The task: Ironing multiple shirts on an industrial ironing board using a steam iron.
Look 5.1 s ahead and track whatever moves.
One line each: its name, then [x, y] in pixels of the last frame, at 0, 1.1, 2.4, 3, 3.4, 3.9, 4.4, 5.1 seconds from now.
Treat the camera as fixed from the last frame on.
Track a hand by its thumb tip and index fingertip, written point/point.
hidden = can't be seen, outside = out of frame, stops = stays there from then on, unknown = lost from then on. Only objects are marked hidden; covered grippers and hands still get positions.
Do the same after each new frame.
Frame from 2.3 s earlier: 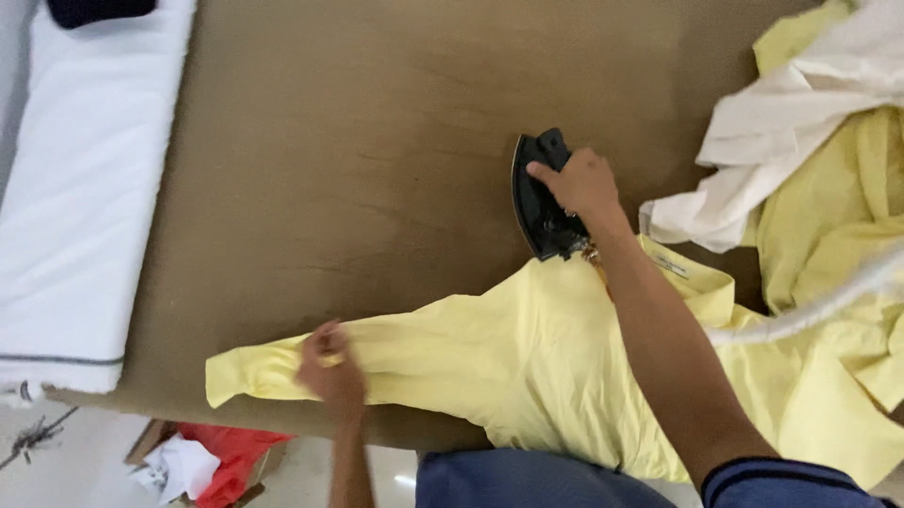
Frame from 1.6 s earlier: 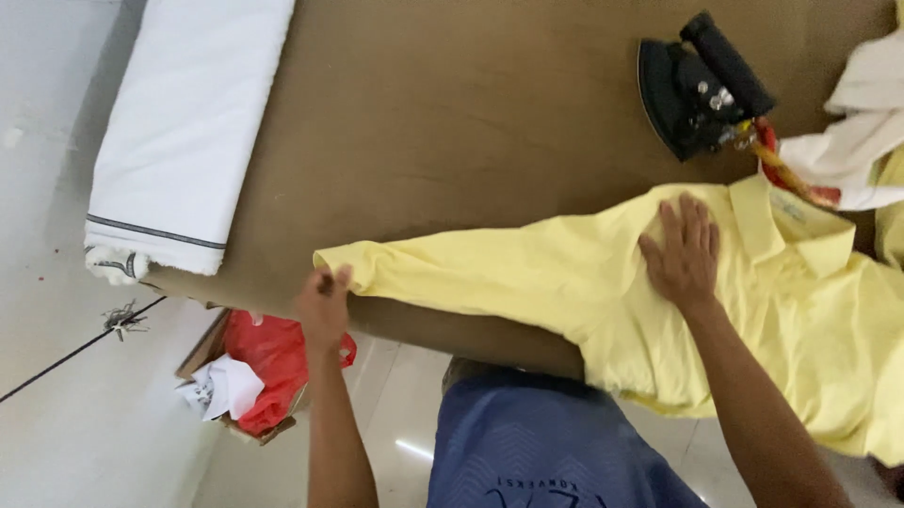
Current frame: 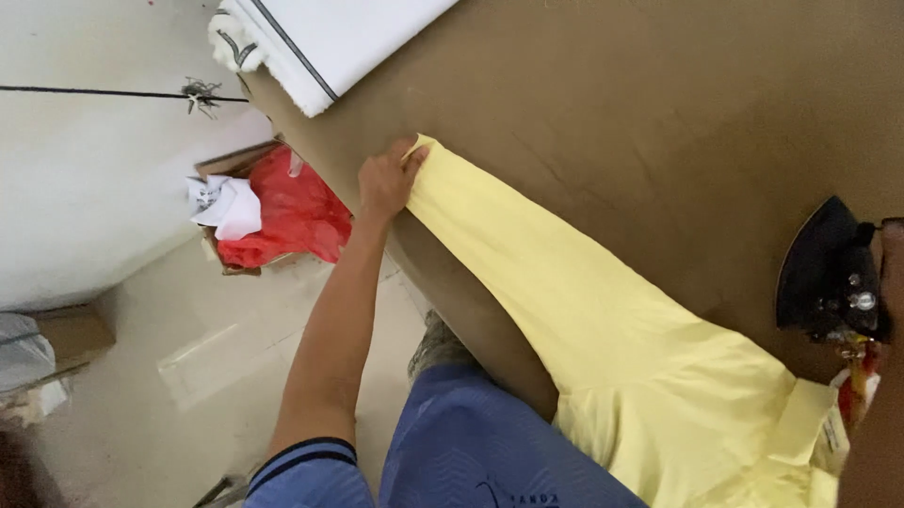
black steam iron: [836, 275] [410, 195] [683, 333] [802, 212] stops
yellow long-sleeved collared shirt: [678, 416] [582, 310] [582, 310] [761, 485] [729, 497] outside [624, 361] [624, 361]
left hand: [425, 152]/[415, 141] [376, 154]/[372, 103] [460, 211]/[464, 176] [683, 330]/[685, 305] [685, 325]/[672, 322] [387, 298]/[374, 301] [528, 155]/[522, 130] [475, 230]/[440, 181]
right hand: [874, 252]/[880, 270] [399, 185]/[436, 185] [666, 312]/[688, 321] [814, 306]/[834, 291] outside outside [805, 492]/[860, 492] outside

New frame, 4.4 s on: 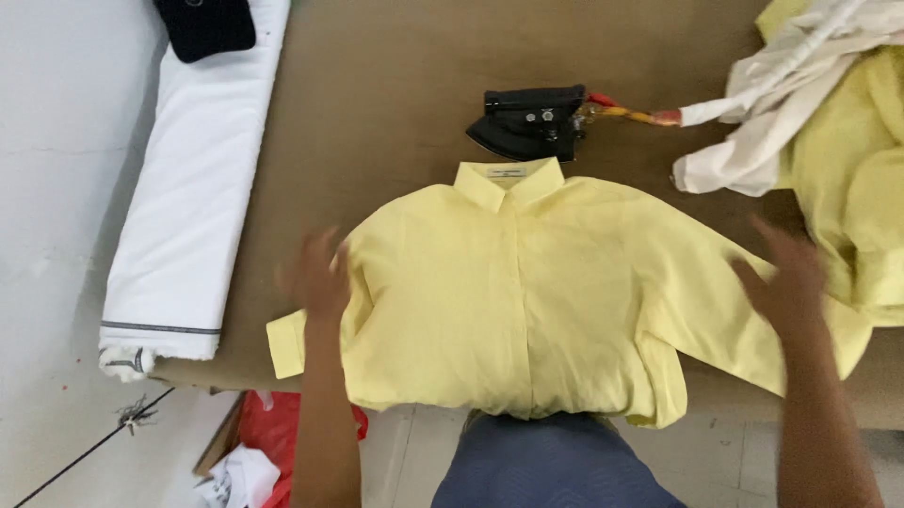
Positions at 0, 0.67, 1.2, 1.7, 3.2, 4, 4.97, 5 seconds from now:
black steam iron: [530, 124] [530, 124] [530, 124] [530, 124] [526, 108] [474, 173] [573, 277] [583, 274]
left hand: [340, 244]/[329, 233] [355, 315]/[307, 308] [357, 355]/[358, 361] [341, 362]/[333, 362] [475, 224]/[461, 210] [449, 227]/[438, 209] [499, 205]/[496, 194] [494, 200]/[490, 186]
right hand: [734, 259]/[759, 224] [727, 307]/[739, 300] [698, 363]/[704, 370] [710, 369]/[745, 377] [512, 98]/[541, 101] [453, 161]/[489, 169] [548, 239]/[579, 248] [559, 238]/[589, 247]

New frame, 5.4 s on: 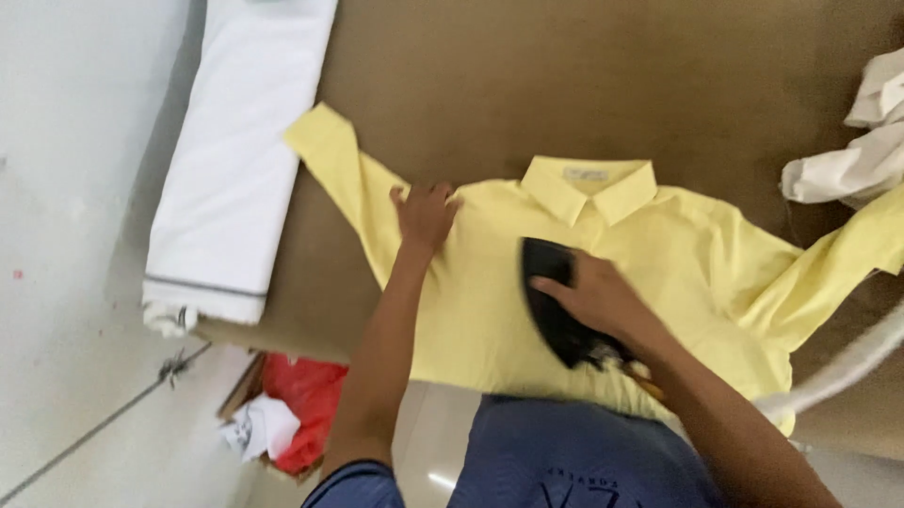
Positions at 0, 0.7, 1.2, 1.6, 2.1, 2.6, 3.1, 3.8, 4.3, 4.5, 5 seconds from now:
black steam iron: [562, 303] [457, 368] [568, 348] [675, 387] [816, 411] [884, 314] stops
yellow long-sleeved collared shirt: [593, 303] [593, 303] [593, 303] [593, 303] [591, 330] [577, 323] [578, 202] [569, 166] [606, 141] stops
left hand: [459, 203]/[448, 198] [383, 236]/[378, 242] [445, 329]/[433, 310] [705, 304]/[702, 283] [761, 275]/[746, 274] [470, 206]/[455, 186] [476, 25]/[465, 31] [575, 207]/[558, 189] [551, 323]/[551, 303] [557, 318]/[554, 310] [577, 226]/[577, 227]
right hand: [535, 278]/[568, 266] [398, 388]/[423, 361] [530, 337]/[556, 324] [652, 360]/[664, 361] [830, 380]/[849, 390] [727, 236]/[746, 212] [748, 32]/[757, 33] [767, 188]/[780, 168] [610, 325]/[602, 303] [552, 337]/[554, 320] [552, 334]/[556, 326]

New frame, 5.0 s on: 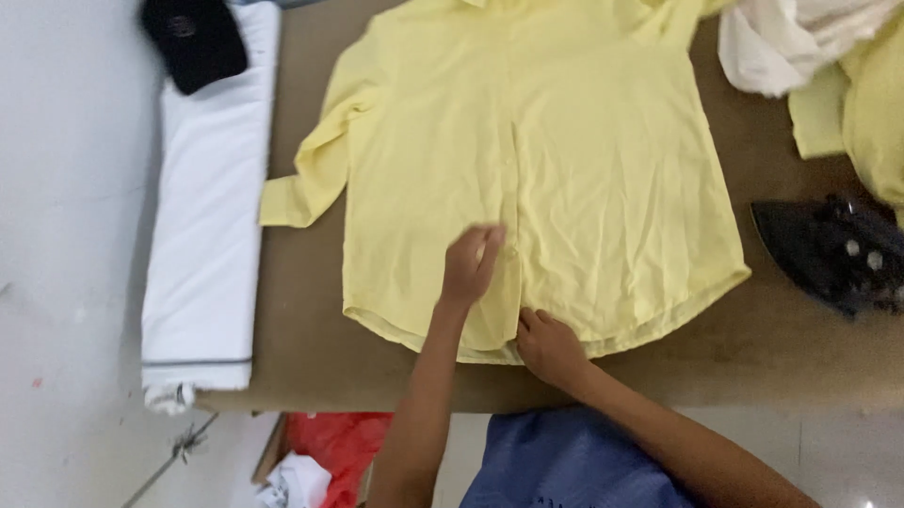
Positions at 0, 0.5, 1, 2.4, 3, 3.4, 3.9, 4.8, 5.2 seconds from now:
black steam iron: [836, 254] [836, 254] [836, 254] [836, 254] [762, 183] [725, 182] [754, 272] [710, 311] [696, 320]
yellow long-sleeved collared shirt: [516, 155] [519, 150] [521, 166] [521, 166] [521, 166] [521, 166] [520, 191] [525, 201] [520, 194]
left hand: [498, 236]/[504, 237] [518, 186]/[521, 158] [526, 210]/[523, 181] [687, 48]/[680, 50] [783, 307]/[767, 254] [697, 354]/[696, 339] [573, 347]/[580, 359] [555, 339]/[558, 362] [555, 333]/[548, 357]
right hand: [517, 341]/[520, 333] [522, 345]/[523, 344] [558, 357]/[547, 350] [760, 318]/[756, 289] [744, 150]/[766, 149] [692, 147]/[736, 165] [724, 282]/[746, 269] [684, 340]/[679, 307] [673, 351]/[673, 322]

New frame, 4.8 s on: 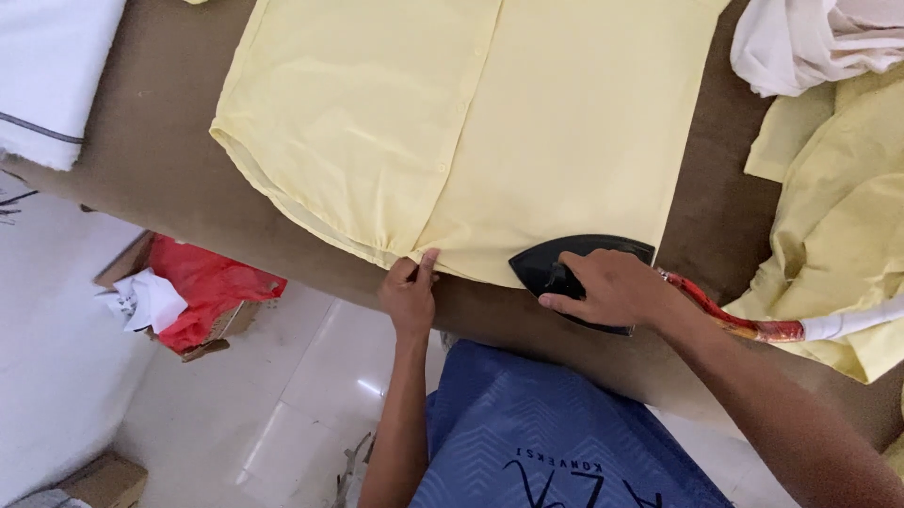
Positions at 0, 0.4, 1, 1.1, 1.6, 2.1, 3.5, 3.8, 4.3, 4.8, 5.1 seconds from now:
black steam iron: [586, 282] [570, 287] [528, 292] [525, 289] [506, 290] [451, 272] [658, 132] [657, 188] [654, 293] [453, 316] [530, 304]
yellow long-sleeved collared shirt: [470, 92] [469, 81] [476, 80] [475, 74] [476, 79] [475, 89] [501, 50] [499, 52] [465, 41] [499, 13] [500, 7]
left hand: [436, 252]/[430, 276] [439, 247]/[423, 268] [435, 223]/[427, 243] [427, 222]/[418, 246] [414, 224]/[387, 231] [371, 228]/[356, 246] [531, 294]/[537, 283] [527, 270]/[523, 267] [558, 170]/[584, 151] [584, 290]/[600, 288] [622, 277]/[633, 266]
right hand: [546, 298]/[562, 267] [532, 304]/[548, 279] [481, 299]/[513, 255] [483, 300]/[511, 258] [469, 290]/[495, 263] [405, 266]/[439, 248] [610, 96]/[658, 122] [619, 145]/[654, 169] [651, 306]/[643, 327] [452, 284]/[468, 305] [555, 275]/[563, 307]

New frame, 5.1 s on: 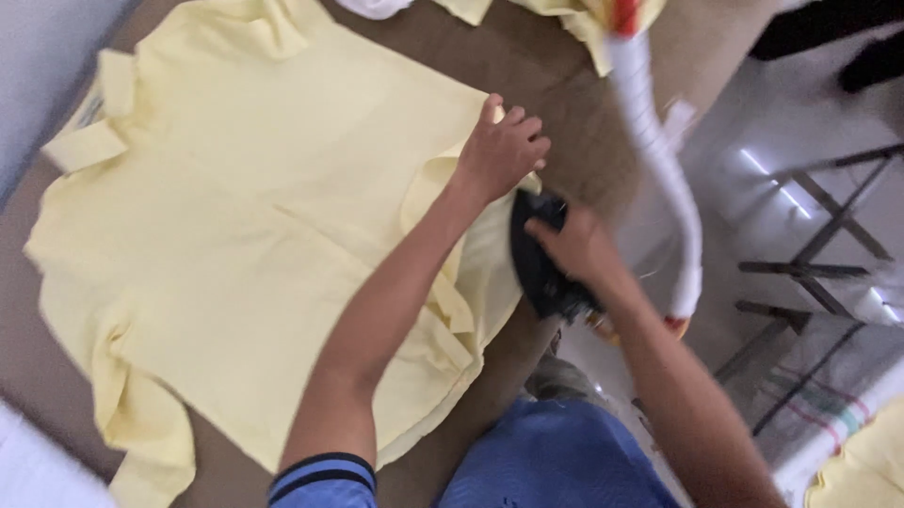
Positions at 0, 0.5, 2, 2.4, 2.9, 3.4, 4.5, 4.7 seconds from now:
black steam iron: [547, 257] [590, 151] [556, 143] [556, 143] [556, 143] [556, 143] [315, 254] [358, 292]
yellow long-sleeved collared shirt: [275, 219] [295, 245] [311, 265] [322, 259] [319, 263] [303, 249] stops
left hand: [543, 162]/[535, 149] [542, 335]/[535, 329] [461, 390]/[445, 383] [443, 398]/[442, 397] [487, 361]/[475, 356] [489, 354]/[487, 352] [488, 357]/[486, 346] [487, 376]/[481, 367]
right hand: [524, 223]/[557, 219] [557, 115]/[590, 125] [480, 355]/[470, 347] [478, 343]/[477, 336] [507, 351]/[497, 339] [525, 169]/[513, 131] [265, 251]/[290, 213] [318, 296]/[339, 265]

